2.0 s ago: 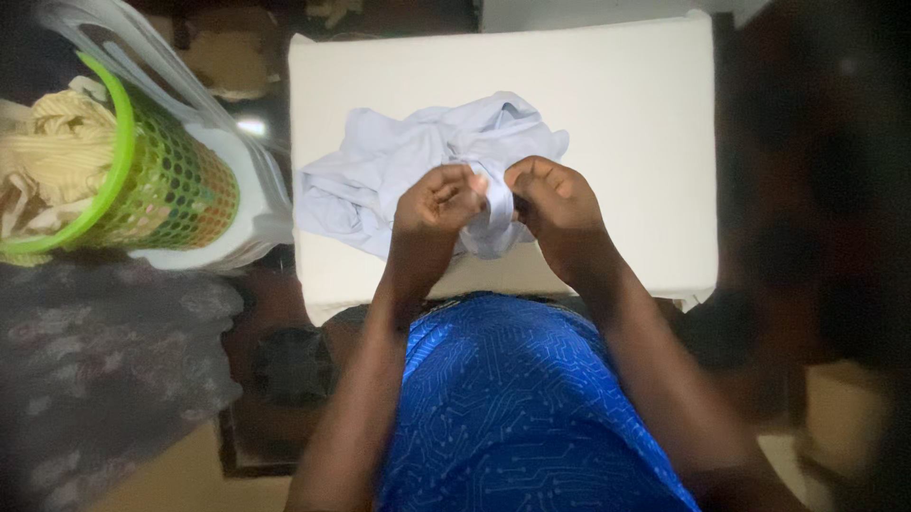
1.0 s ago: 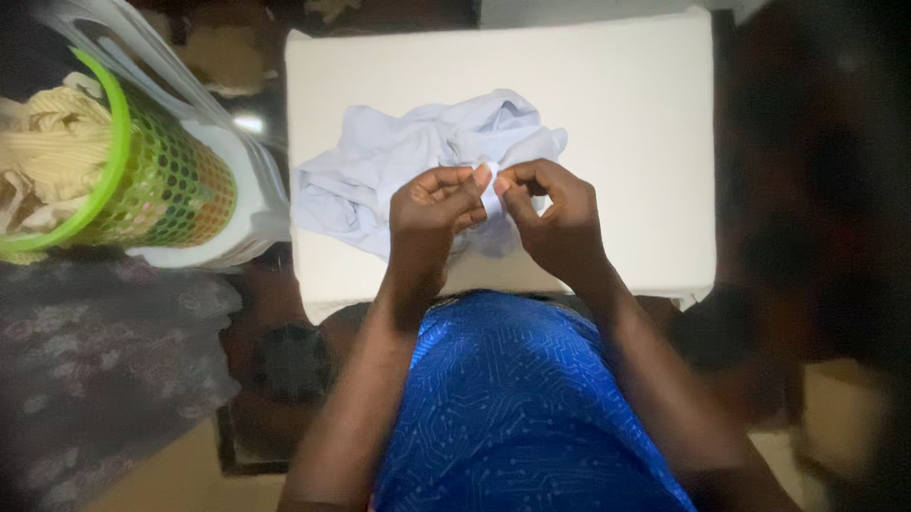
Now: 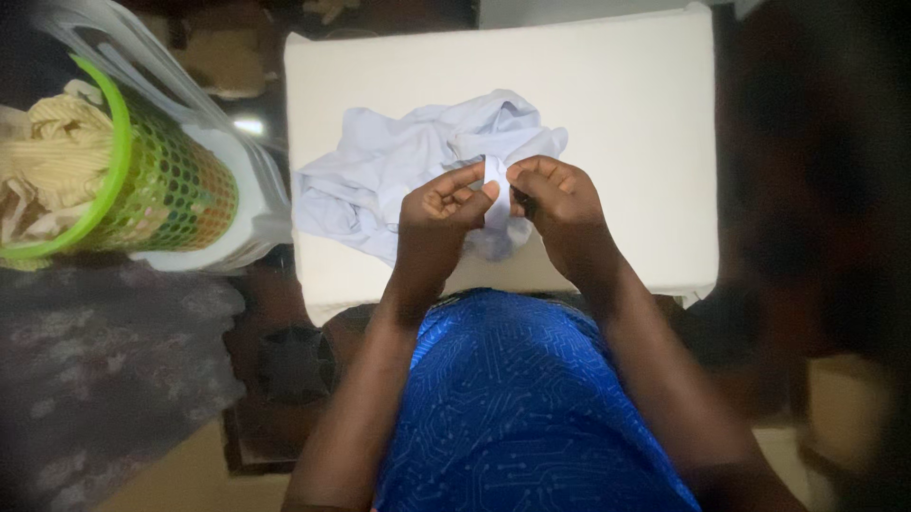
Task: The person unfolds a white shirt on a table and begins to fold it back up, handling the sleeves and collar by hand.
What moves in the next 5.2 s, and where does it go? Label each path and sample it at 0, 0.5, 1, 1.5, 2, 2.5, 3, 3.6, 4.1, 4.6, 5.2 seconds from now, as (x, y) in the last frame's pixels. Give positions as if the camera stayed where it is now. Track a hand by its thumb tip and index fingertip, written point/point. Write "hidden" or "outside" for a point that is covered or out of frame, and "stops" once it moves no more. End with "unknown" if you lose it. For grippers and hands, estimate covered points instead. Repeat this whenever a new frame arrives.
left hand: (492, 190)/(492, 165) (500, 203)/(499, 166) (499, 203)/(496, 161) (503, 205)/(493, 170) (479, 181)/(499, 194) (487, 188)/(497, 180) (498, 195)/(489, 162) (496, 212)/(493, 189) (433, 152)/(478, 178) (463, 168)/(451, 224) (457, 171)/(478, 199)
right hand: (519, 172)/(506, 191) (510, 179)/(499, 196) (521, 170)/(508, 183) (514, 178)/(504, 184) (496, 211)/(496, 201) (497, 201)/(506, 194) (514, 181)/(515, 166) (511, 197)/(508, 179) (505, 205)/(498, 188) (489, 208)/(491, 197) (500, 196)/(495, 207)

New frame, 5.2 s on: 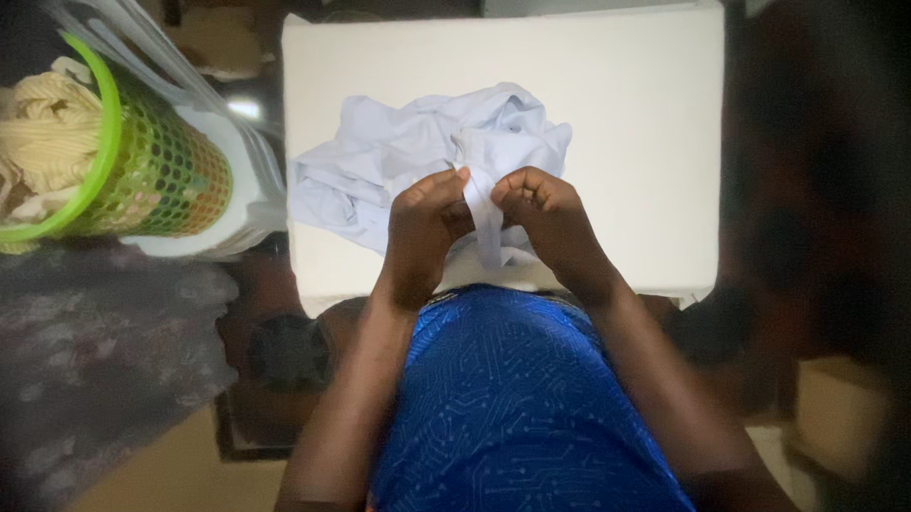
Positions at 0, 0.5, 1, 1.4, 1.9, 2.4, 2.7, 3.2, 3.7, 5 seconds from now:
white collared shirt: (428, 154) (429, 152) (430, 151) (431, 153) (431, 152) (431, 153) (429, 152) (430, 152) (442, 154) (439, 134)
left hand: (458, 167)/(478, 195) (479, 176)/(487, 179) (484, 190)/(504, 182) (496, 195)/(481, 151) (475, 177)/(493, 179) (456, 165)/(478, 188) (476, 177)/(484, 202) (484, 209)/(481, 193) (416, 145)/(473, 155) (395, 110)/(430, 121)
right hand: (501, 193)/(495, 204) (486, 193)/(499, 177) (505, 184)/(499, 198) (497, 182)/(500, 185) (498, 195)/(498, 204) (510, 211)/(504, 224) (496, 184)/(503, 184) (495, 203)/(494, 209) (509, 189)/(502, 204) (540, 169)/(535, 158)

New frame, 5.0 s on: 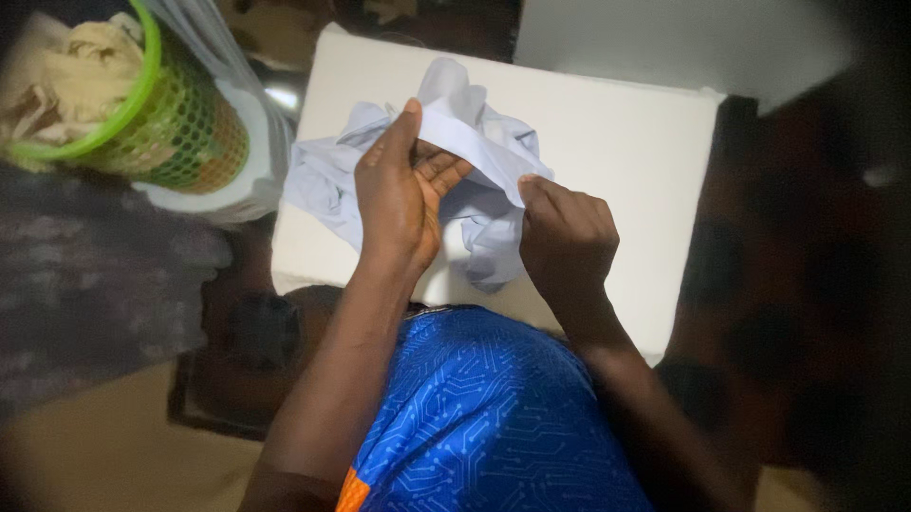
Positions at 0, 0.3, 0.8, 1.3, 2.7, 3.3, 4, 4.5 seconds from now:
white collared shirt: (444, 139) (404, 130) (413, 130) (462, 155) (413, 114) (434, 118) (434, 120) (421, 106)
left hand: (407, 109)/(437, 126) (445, 114)/(465, 151) (444, 115)/(468, 146) (446, 72)/(448, 125) (481, 155)/(489, 159) (486, 190)/(495, 190) (496, 171)/(508, 164) (492, 184)/(495, 170)
right hand: (531, 190)/(528, 179) (519, 186)/(521, 127) (501, 193)/(525, 134) (484, 180)/(485, 178) (493, 84)/(493, 97) (554, 49)/(544, 59) (512, 103)/(527, 115) (517, 132)/(517, 120)

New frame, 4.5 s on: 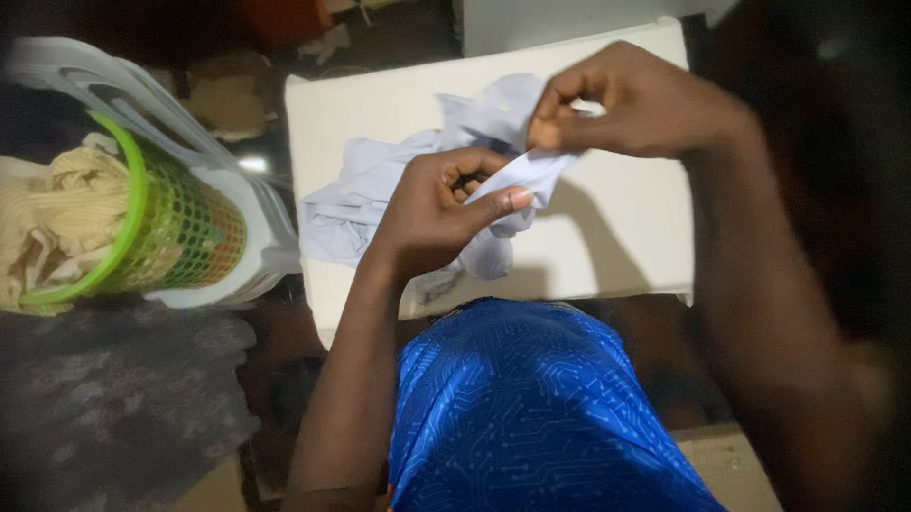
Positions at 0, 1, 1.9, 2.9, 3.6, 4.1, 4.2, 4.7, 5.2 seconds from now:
white collared shirt: (434, 148) (480, 151) (447, 153) (466, 151) (452, 157) (463, 156) (458, 154) (418, 155) (415, 156)
left hand: (525, 204)/(521, 187) (514, 214)/(507, 209) (512, 196)/(513, 195) (498, 201)/(494, 199) (497, 222)/(499, 191) (483, 195)/(496, 198) (479, 186)/(500, 192) (479, 166)/(502, 147) (485, 169)/(508, 147)
right hand: (534, 146)/(527, 133) (636, 36)/(637, 52) (528, 182)/(531, 170) (595, 98)/(609, 100) (557, 129)/(559, 125) (591, 67)/(601, 66) (581, 53)/(590, 53) (530, 151)/(534, 152) (527, 145)/(524, 140)

